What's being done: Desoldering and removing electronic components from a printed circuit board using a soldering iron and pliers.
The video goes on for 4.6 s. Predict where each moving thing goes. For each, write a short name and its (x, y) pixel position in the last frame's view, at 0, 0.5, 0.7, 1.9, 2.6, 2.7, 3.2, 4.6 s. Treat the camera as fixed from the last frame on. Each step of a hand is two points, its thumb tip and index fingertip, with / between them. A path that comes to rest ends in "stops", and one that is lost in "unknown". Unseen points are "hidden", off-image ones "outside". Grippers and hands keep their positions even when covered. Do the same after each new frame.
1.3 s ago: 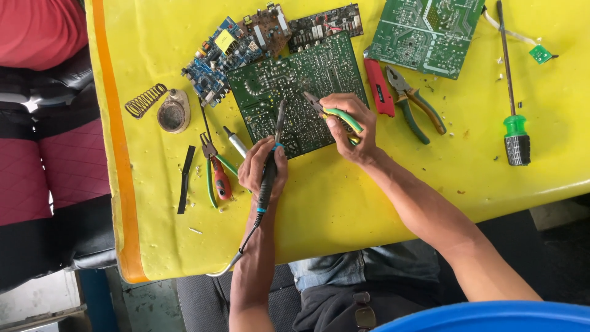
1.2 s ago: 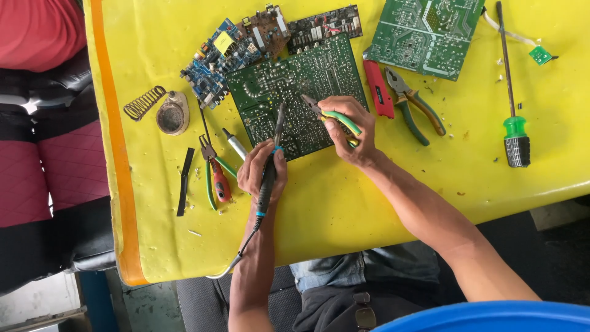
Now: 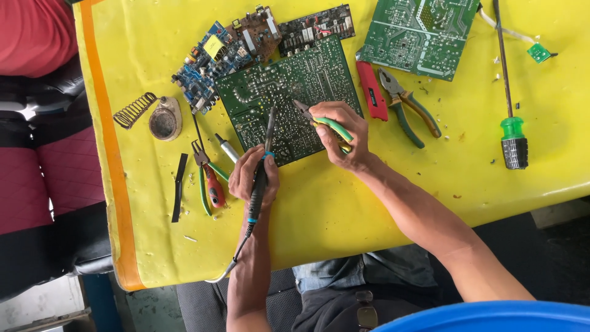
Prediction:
right hand: (320, 127)/(314, 116) (319, 127)/(314, 115) (316, 128)/(311, 117) (317, 131)/(311, 120) (321, 125)/(315, 115) (326, 120)/(319, 111) (324, 119)/(317, 108) (315, 120)/(309, 104)

